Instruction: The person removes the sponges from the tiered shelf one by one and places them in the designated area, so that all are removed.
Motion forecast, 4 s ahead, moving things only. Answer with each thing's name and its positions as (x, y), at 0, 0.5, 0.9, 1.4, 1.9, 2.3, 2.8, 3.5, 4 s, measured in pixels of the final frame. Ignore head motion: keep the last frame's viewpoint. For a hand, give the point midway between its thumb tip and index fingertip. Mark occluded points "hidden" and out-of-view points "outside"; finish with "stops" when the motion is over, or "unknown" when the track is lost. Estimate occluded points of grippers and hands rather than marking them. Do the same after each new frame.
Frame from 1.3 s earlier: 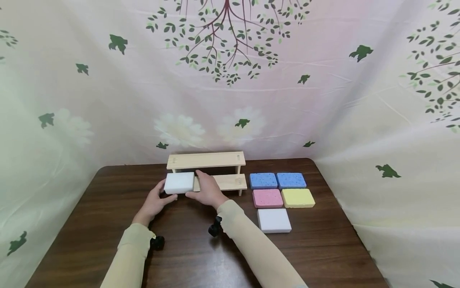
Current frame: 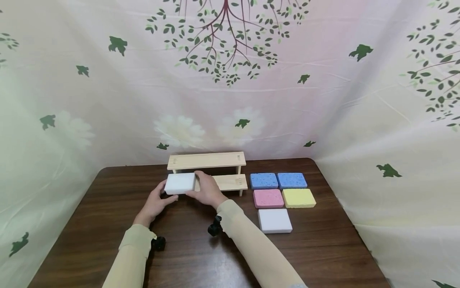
white rectangular sponge: (180, 183) (183, 183) (184, 183) (187, 184) (195, 184) (198, 187) (202, 190) (210, 193) (219, 194)
right hand: (192, 182) (194, 182) (196, 182) (199, 184) (208, 185) (212, 187) (216, 190) (224, 194) (233, 195)

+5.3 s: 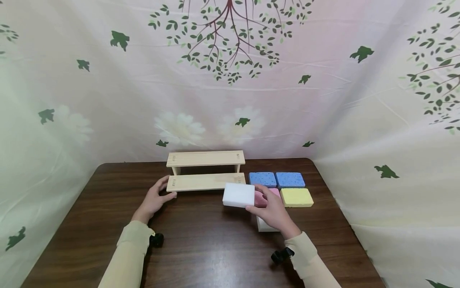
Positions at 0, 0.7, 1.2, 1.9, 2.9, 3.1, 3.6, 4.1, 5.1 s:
white rectangular sponge: (239, 195) (251, 199) (262, 199) (281, 201) (300, 209) (303, 211) (305, 215) (305, 218) (304, 219)
right hand: (252, 198) (264, 203) (276, 202) (297, 204) (314, 211) (317, 213) (319, 216) (320, 218) (319, 221)

